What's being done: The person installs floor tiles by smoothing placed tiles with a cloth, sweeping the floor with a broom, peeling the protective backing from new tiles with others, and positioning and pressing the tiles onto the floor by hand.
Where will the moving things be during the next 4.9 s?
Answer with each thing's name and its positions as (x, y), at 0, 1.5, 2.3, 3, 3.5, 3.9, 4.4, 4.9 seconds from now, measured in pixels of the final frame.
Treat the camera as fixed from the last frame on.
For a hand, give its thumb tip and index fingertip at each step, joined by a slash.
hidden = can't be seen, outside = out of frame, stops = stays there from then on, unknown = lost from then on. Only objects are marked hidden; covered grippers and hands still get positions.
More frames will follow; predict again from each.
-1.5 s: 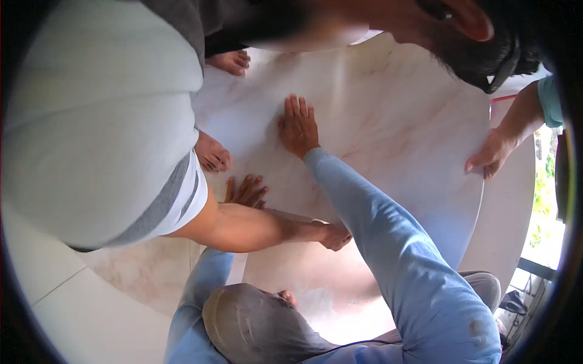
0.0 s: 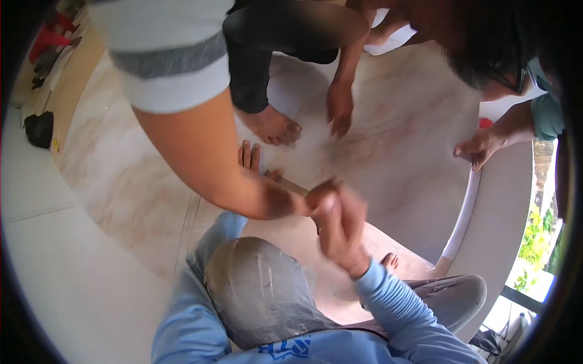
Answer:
left hand: (274, 174)/(255, 147) (274, 172)/(260, 148) (274, 168)/(261, 152) (292, 202)/(286, 173) (289, 200)/(286, 173) (281, 194)/(276, 172) (278, 175)/(254, 154) (276, 173)/(246, 152)
right hand: (320, 196)/(314, 204) (294, 207)/(287, 210) (313, 192)/(314, 191) (315, 194)/(314, 192) (317, 195)/(316, 193) (313, 194)/(311, 193) (313, 192)/(313, 194) (318, 195)/(313, 190)

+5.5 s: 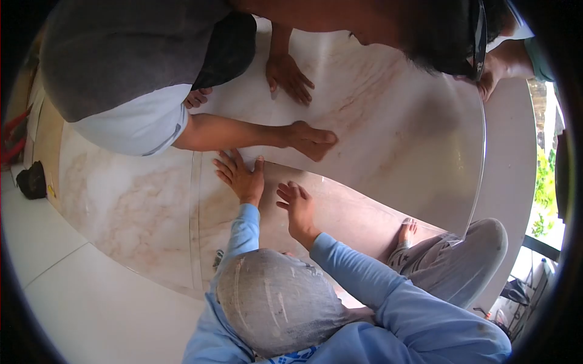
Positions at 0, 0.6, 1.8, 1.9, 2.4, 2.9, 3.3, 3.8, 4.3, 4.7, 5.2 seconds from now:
large marble-patterned vinyl tile: (344, 116) (346, 116) (348, 104) (342, 107) (358, 104) (320, 100) (357, 101) stops
clear plastic backing film: hidden hidden hidden hidden hidden (361, 129) (366, 122) (395, 114) (414, 127) (434, 133) (432, 134)
right hand: (291, 184)/(286, 182) (268, 187)/(271, 160) (270, 187)/(278, 162) (272, 189)/(277, 167) (343, 247)/(343, 238) (392, 139)/(389, 142) (369, 117)/(368, 117) (391, 121)/(386, 122) (430, 141)/(428, 142) (450, 148)/(448, 151) (449, 147)/(446, 150)

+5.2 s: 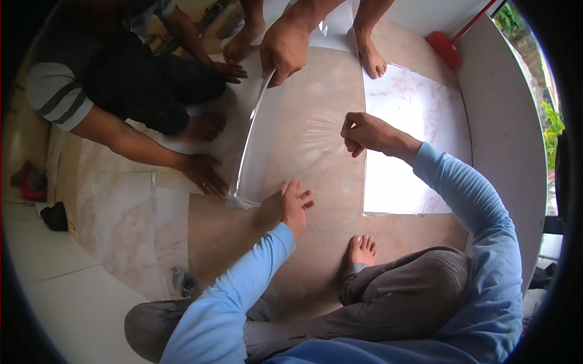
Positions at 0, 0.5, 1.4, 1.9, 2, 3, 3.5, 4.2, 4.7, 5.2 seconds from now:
large marble-patterned vinyl tile: (244, 123) (244, 123) (244, 123) (244, 123) (244, 123) (269, 130) (269, 131) (279, 127) (282, 127) (283, 123)
clear plastic backing film: (312, 126) (317, 130) (334, 130) (388, 118) (410, 119) (457, 122) (452, 111) (454, 99) (456, 102) (460, 115)
left hand: (295, 181)/(296, 180) (296, 181)/(288, 178) (369, 203)/(372, 207) (382, 265)/(374, 260) (338, 268)/(326, 269) (316, 209)/(308, 195) (311, 209)/(309, 196) (322, 212)/(323, 199) (318, 210)/(319, 198) (310, 203)/(310, 193)
right hand: (345, 133)/(347, 137) (340, 127)/(341, 132) (344, 160)/(343, 170) (426, 124)/(416, 136) (445, 124)/(437, 138) (490, 118)/(479, 129) (488, 121)/(478, 132) (489, 138)/(483, 143) (491, 144)/(484, 148) (488, 175)/(469, 154)

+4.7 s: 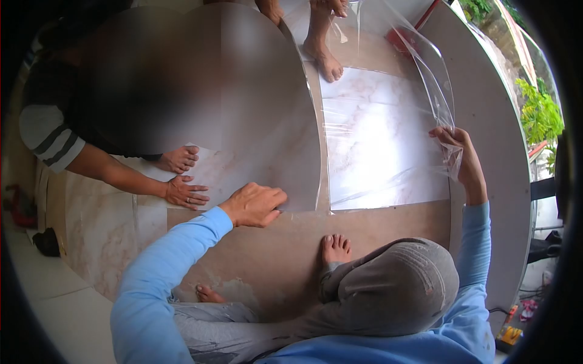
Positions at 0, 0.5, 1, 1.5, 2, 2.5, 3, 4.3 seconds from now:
large marble-patterned vinyl tile: (244, 141) (246, 137) (250, 137) (252, 135) (251, 133) (257, 133) (257, 132) (273, 128)
clear plastic backing film: (401, 96) (412, 107) (383, 112) (438, 116) (507, 87) (401, 53) hidden hidden
smaller marble-patterned vinyl tile: (387, 139) (387, 139) (387, 139) (387, 139) (387, 139) (387, 139) (386, 142) (401, 144)
left hand: (277, 213)/(277, 203) (269, 208)/(268, 199) (274, 209)/(271, 199) (275, 208)/(272, 199) (285, 211)/(282, 204) (296, 211)/(292, 206) stops
right hand: (442, 129)/(437, 134) (449, 160)/(426, 143) (314, 197)/(310, 209) (375, 162)/(369, 179) (517, 157)/(503, 138) (341, 170)/(338, 176) (335, 201)/(343, 190) (341, 193)/(336, 188)

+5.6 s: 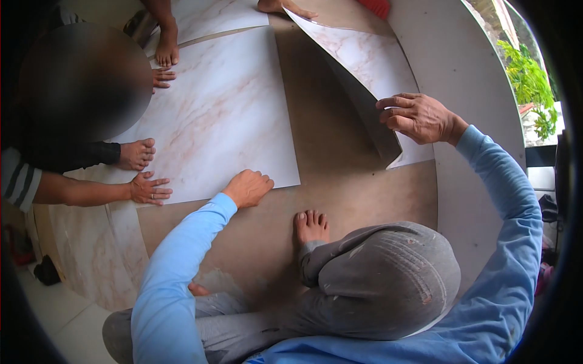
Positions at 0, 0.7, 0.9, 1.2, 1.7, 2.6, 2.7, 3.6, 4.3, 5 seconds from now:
smaller marble-patterned vinyl tile: (373, 80) (359, 76) (359, 76) (364, 73) (370, 73) (362, 75) (360, 76) (351, 84) (342, 91) (302, 87)
left hand: (262, 190)/(262, 187) (225, 184)/(223, 165) (265, 218)/(271, 200) (262, 217)/(271, 204) (183, 251)/(183, 239) (194, 259)/(192, 248) (194, 259)/(192, 248) (196, 269)/(194, 258) (183, 268)/(184, 260) (141, 221)/(128, 208)
right hand: (394, 126)/(394, 122) (383, 128)/(386, 125) (379, 130)/(382, 127) (384, 128)/(387, 126) (386, 132)/(388, 129) (377, 135)/(378, 133) (375, 135)/(375, 133) (364, 138)/(356, 134) (335, 161)/(322, 156) (291, 222)/(281, 210)

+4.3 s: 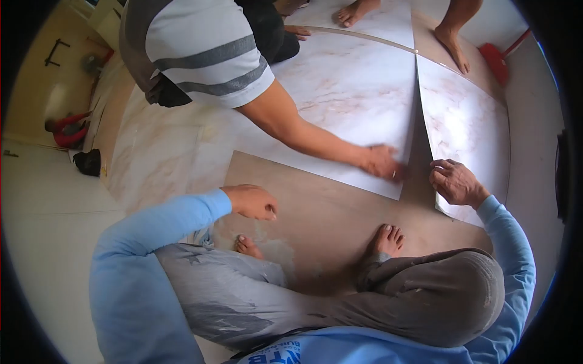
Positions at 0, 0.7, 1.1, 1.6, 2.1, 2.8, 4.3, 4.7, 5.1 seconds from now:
smaller marble-patterned vinyl tile: (465, 135) (447, 119) (448, 119) (447, 118) (447, 119) (464, 131) (453, 137) stops
left hand: (273, 217)/(273, 212) (236, 162)/(228, 145) (239, 163)/(234, 149) (240, 161)/(231, 148) (236, 158)/(227, 139) (247, 169)/(254, 159) (282, 217)/(295, 218) (284, 218)/(298, 216) (291, 220)/(298, 216)
right hand: (441, 185)/(434, 177) (396, 216)/(390, 205) (409, 189)/(407, 178) (407, 184)/(410, 176) (406, 183)/(403, 175) (403, 186)/(400, 181) (420, 94)/(426, 94) (428, 103)/(434, 102) (430, 103)/(435, 102)

